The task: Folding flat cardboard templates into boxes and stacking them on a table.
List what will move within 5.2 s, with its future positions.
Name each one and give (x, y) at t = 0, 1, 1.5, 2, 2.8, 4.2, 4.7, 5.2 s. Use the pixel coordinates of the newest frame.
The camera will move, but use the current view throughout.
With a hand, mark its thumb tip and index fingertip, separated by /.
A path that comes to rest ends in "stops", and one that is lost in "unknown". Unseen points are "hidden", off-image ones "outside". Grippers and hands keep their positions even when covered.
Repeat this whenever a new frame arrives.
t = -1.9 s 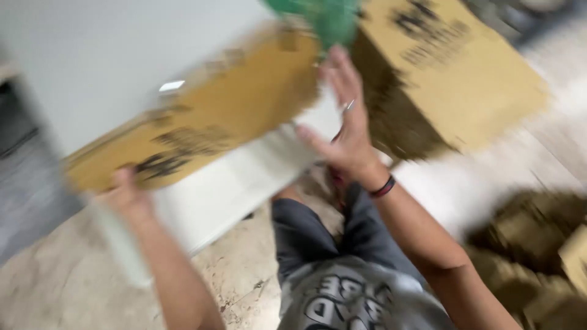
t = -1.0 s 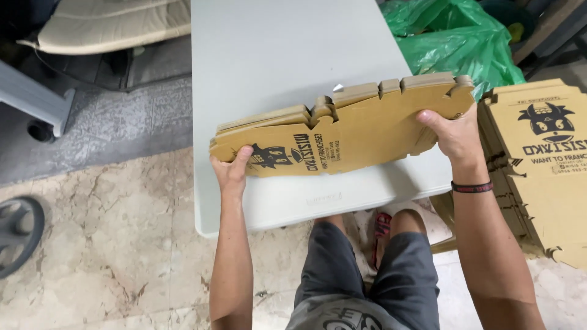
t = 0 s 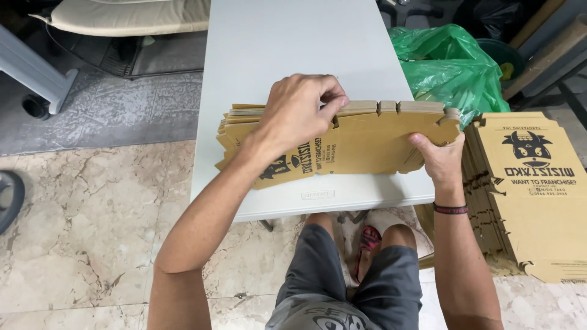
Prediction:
bundle of flat cardboard box templates: (347, 139) (339, 143) (338, 138) (342, 137) (353, 152) (351, 292) (350, 296) (351, 303)
left hand: (340, 105)/(345, 105) (181, 250)/(140, 225) (247, 136)/(199, 86) (250, 139)/(235, 97) (297, 193)/(289, 188) (287, 223)/(294, 230) (273, 232)/(273, 229) (348, 242)/(333, 265)
right hand: (412, 135)/(426, 112) (412, 135)/(424, 110) (415, 135)/(440, 105) (414, 132)/(429, 105) (406, 171)/(419, 187) (385, 269)/(400, 270) (374, 272)/(391, 272) (342, 270)/(370, 271)

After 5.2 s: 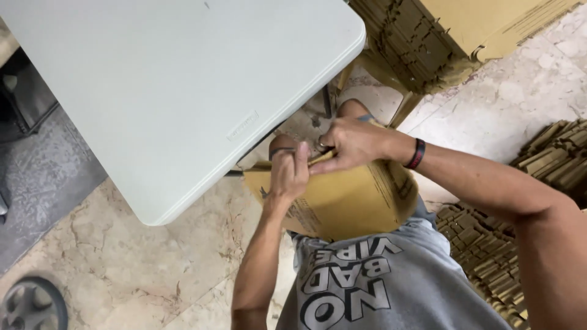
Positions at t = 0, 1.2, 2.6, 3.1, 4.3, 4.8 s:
bundle of flat cardboard box templates: (339, 197) (327, 201) (336, 198) (335, 204) (336, 196) (335, 193)
left hand: (305, 147)/(307, 175) (298, 149)/(301, 160) (270, 173)/(287, 196) (261, 187)/(284, 209) (264, 187)/(285, 207) (266, 186)/(284, 207)
right hand: (315, 176)/(342, 159) (309, 182)/(341, 169) (397, 202)/(371, 185) (382, 200)/(366, 194) (378, 200)/(358, 183) (380, 200)/(353, 186)

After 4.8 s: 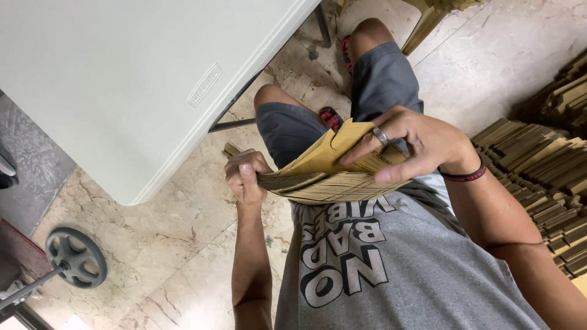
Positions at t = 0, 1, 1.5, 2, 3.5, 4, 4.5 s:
left hand: (242, 164)/(269, 181) (243, 165)/(266, 181) (242, 164)/(267, 180) (243, 163)/(265, 179) (250, 163)/(260, 178) (254, 163)/(262, 179) (255, 163)/(265, 177)
right hand: (375, 185)/(343, 166) (368, 173)/(340, 158) (366, 178)/(341, 155) (360, 187)/(337, 157) (357, 181)/(333, 147) (350, 156)/(323, 148) (353, 183)/(327, 146)

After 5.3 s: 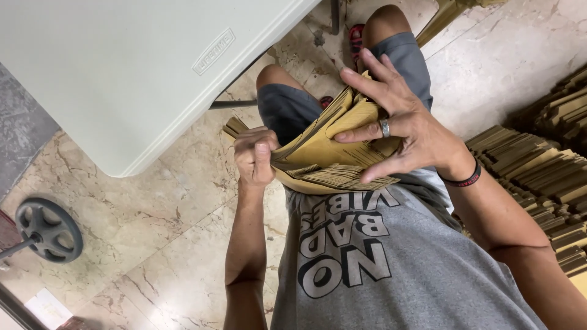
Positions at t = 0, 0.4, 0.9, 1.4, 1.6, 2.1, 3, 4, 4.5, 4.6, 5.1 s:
right hand: (358, 180)/(338, 138) (360, 169)/(339, 135) (357, 139)/(330, 142) (354, 173)/(333, 140) (354, 168)/(334, 140) (355, 161)/(330, 150) (350, 169)/(329, 145) (345, 185)/(322, 143) (343, 170)/(325, 141) (339, 147)/(325, 131) (340, 190)/(319, 147)

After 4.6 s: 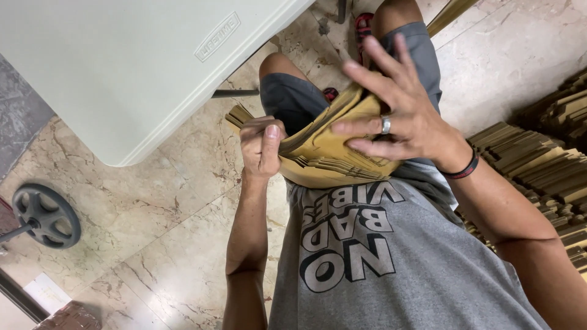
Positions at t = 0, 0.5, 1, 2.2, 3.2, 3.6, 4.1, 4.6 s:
bundle of flat cardboard box templates: (326, 147) (322, 145) (340, 127) (350, 121) outside outside outside outside
left hand: (275, 128)/(275, 148) (275, 127)/(274, 148) (344, 33)/(330, 73) (310, 95)/(253, 52) (51, 77)/outside (68, 43)/outside (51, 31)/(19, 21) outside
right hand: (345, 139)/(332, 123) (345, 185)/(326, 139) (372, 107)/(423, 33) (423, 82)/(457, 39) unknown

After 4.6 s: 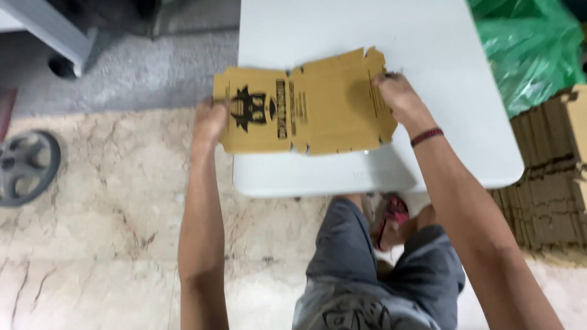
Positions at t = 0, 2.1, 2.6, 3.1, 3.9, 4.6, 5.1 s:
bundle of flat cardboard box templates: (303, 105) (328, 93) stops
right hand: (376, 83)/(371, 84) (472, 234)/(490, 218) outside unknown

